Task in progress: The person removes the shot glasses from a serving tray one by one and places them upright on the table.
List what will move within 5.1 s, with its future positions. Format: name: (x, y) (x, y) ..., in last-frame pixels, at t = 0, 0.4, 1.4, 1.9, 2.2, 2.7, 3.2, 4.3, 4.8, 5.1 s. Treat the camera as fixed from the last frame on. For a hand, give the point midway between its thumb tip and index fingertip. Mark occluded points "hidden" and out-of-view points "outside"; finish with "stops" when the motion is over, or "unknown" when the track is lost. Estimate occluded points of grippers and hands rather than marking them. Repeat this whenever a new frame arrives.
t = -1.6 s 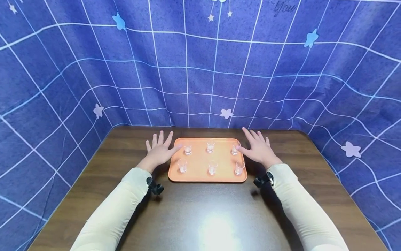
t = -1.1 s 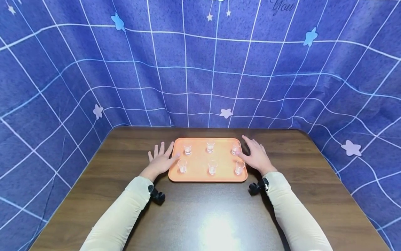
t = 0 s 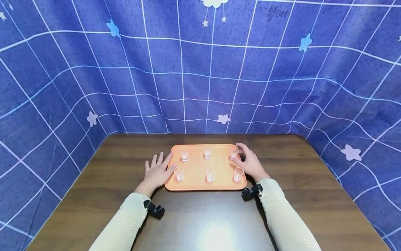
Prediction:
clear shot glass: (234, 153) (234, 153) (235, 153) (240, 150) (246, 150) (251, 153) (260, 154) (275, 154) stops
right hand: (229, 152) (229, 153) (229, 153) (235, 150) (241, 149) (246, 151) (256, 153) (270, 149) (255, 150) (244, 157)

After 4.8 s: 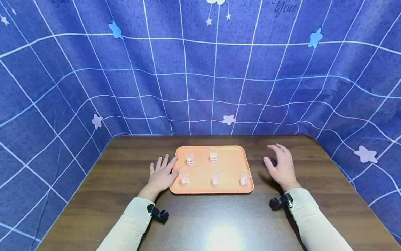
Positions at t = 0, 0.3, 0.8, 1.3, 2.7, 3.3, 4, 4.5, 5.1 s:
clear shot glass: (245, 178) (245, 178) (245, 178) (245, 178) (246, 174) (247, 172) (249, 170) (250, 169) (253, 166)
right hand: (262, 152) (250, 159) (238, 175) (239, 176) (239, 174) (241, 172) (243, 169) (243, 167) (246, 165)

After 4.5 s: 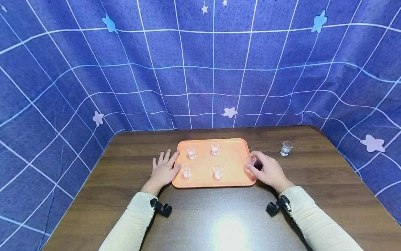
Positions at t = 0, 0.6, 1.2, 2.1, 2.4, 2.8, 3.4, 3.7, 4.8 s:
clear shot glass: (251, 162) (254, 159) (257, 157) (257, 157) (257, 151) (255, 148) stops
right hand: (245, 161) (248, 158) (252, 155) (252, 155) (252, 150) (250, 145) (228, 140) (213, 144) (210, 148)

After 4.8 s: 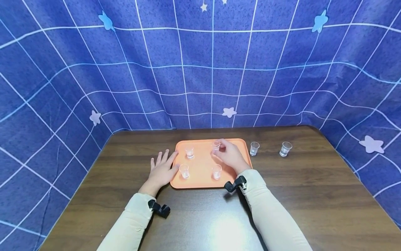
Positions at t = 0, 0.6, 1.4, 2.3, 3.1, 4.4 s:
clear shot glass: (216, 148) (225, 156) (232, 158) (258, 160) (267, 161) (272, 160)
right hand: (209, 148) (218, 156) (226, 158) (251, 160) (262, 160) (266, 160)

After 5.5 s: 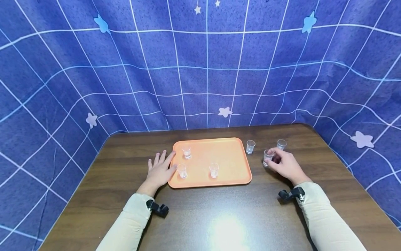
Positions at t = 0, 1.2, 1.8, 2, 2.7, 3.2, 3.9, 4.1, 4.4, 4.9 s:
clear shot glass: (268, 158) (275, 157) stops
right hand: (262, 158) (269, 157) (270, 158) (270, 158) (269, 156) (269, 154) (256, 149) (254, 147) (252, 147) (244, 146)

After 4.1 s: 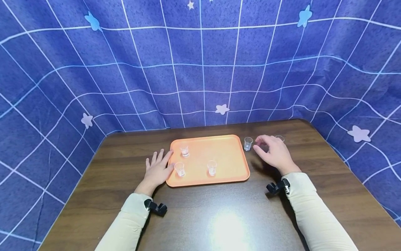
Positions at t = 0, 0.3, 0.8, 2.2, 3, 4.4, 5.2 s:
clear shot glass: (212, 168) (212, 168) (212, 168) (212, 168) (212, 168) (216, 166) (247, 158)
right hand: (252, 145) (250, 144) (241, 144) (211, 145) (198, 148) (208, 165) (238, 157)

